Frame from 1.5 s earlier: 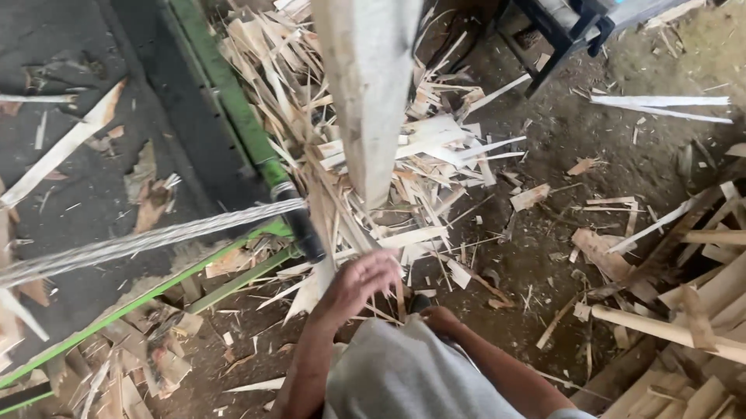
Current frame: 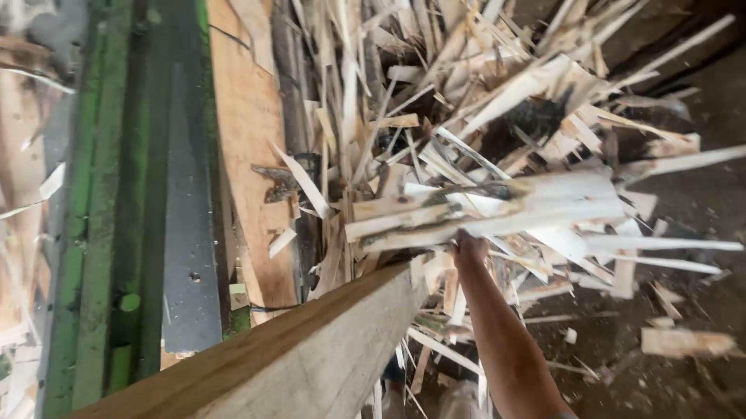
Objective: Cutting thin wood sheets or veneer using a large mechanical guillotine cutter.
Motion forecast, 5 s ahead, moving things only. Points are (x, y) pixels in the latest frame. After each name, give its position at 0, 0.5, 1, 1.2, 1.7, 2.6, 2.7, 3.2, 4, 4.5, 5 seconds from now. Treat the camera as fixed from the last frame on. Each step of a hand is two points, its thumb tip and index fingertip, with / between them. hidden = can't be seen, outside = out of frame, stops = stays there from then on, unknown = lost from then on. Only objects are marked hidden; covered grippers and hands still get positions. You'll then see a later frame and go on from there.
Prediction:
pale veneer sheet with a ragged notch: (490, 212) outside outside outside outside outside outside outside outside outside outside
left hand: (290, 277)/(269, 278) (293, 297)/(279, 289) outside/(331, 341) outside/(326, 408) outside outside outside outside outside outside outside
right hand: (461, 222)/(466, 220) (582, 218)/(590, 220) (466, 408)/(466, 399) outside (379, 398)/(378, 388) outside outside (150, 356)/(124, 322) (213, 397)/(215, 385) (392, 304)/(399, 309) (315, 353)/(334, 344)

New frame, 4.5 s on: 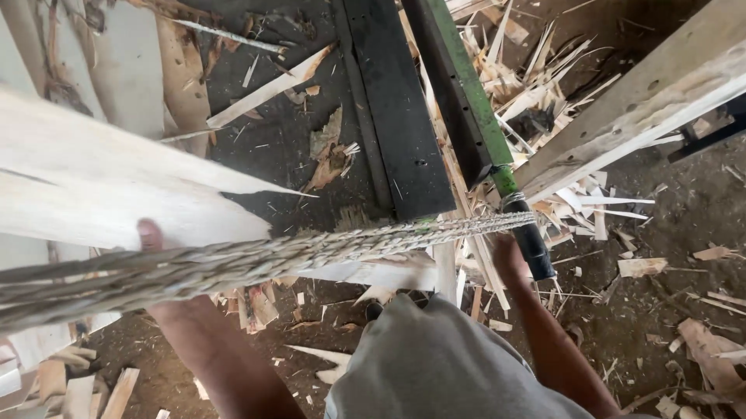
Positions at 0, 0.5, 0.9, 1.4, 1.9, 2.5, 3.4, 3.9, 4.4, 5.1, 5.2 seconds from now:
pale veneer sheet with a ragged notch: (140, 204) (177, 203) (170, 199) (156, 245) (154, 195) (399, 216) (423, 162) (414, 124) (407, 97) stops
green guillotine blade arm with black handle: (464, 87) (464, 87) (464, 87) (464, 87) (464, 87) (464, 87) (464, 87) (450, 63) (438, 69) (438, 75) (435, 77)
left hand: (160, 221)/(192, 217) (154, 212)/(150, 190) (162, 210)/(153, 189) (121, 241)/(128, 233) (105, 250)/(109, 224) (367, 229)/(365, 209) (415, 239)/(402, 212) (416, 192)/(406, 168) (415, 170)/(408, 146) stops
right hand: (476, 244)/(480, 250) (436, 271)/(447, 266) (413, 293)/(408, 288) (452, 277)/(454, 284) (528, 294)/(547, 286) (453, 268)/(441, 284) (517, 245)/(517, 232) (500, 248)/(504, 219) (493, 256)/(499, 226) stops

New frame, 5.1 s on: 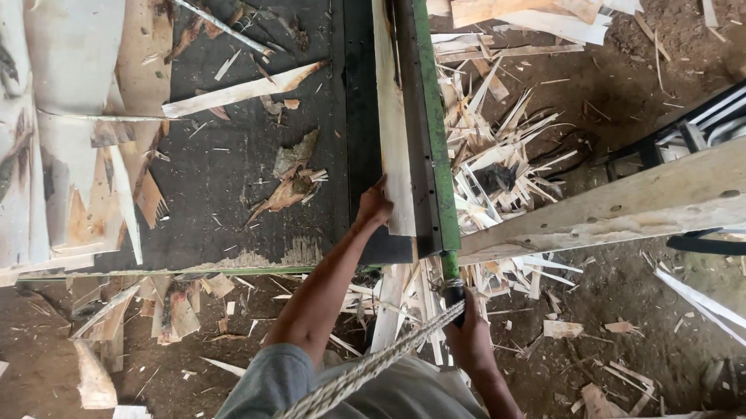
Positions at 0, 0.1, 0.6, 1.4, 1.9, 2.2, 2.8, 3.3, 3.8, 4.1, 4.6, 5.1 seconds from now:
pale veneer sheet with a ragged notch: (394, 128) (392, 128) (395, 140) (356, 120) (352, 143) (349, 161) (279, 260) (169, 256) (207, 162) (207, 166) (168, 175) (216, 155)
green guillotine blade arm with black handle: (431, 134) (428, 134) (429, 143) (429, 126) (437, 127) (443, 126) (426, 152) stops
left hand: (386, 201)/(384, 172) (383, 203)/(383, 175) (385, 201)/(387, 172) (333, 203)/(333, 189) (316, 241)/(312, 222) (308, 265)/(306, 242) (145, 385)/(174, 359) (156, 294)/(160, 260) (242, 207)/(244, 202) (255, 215)/(259, 212) (203, 195)/(201, 187) (269, 199)/(265, 192)
right hand: (451, 318)/(462, 285) (445, 317)/(458, 288) (445, 314)/(459, 289) (438, 324)/(447, 295) (453, 322)/(467, 286) (459, 318)/(470, 288) (370, 275)/(390, 240) (286, 248)/(288, 243) (330, 278)/(332, 272) (342, 273)/(339, 272) (430, 290)/(433, 284) (449, 315)/(431, 300)

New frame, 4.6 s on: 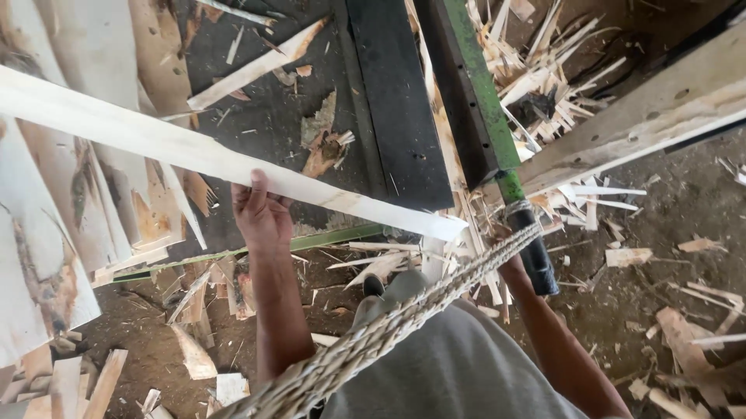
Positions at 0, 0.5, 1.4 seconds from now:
pale veneer sheet with a ragged notch: (221, 161) (256, 138) (292, 139)
left hand: (257, 175)/(253, 167) (315, 170)/(310, 164) (403, 240)/(398, 236)
right hand: (487, 236)/(489, 230) (514, 256)/(490, 245) (458, 272)/(455, 264)

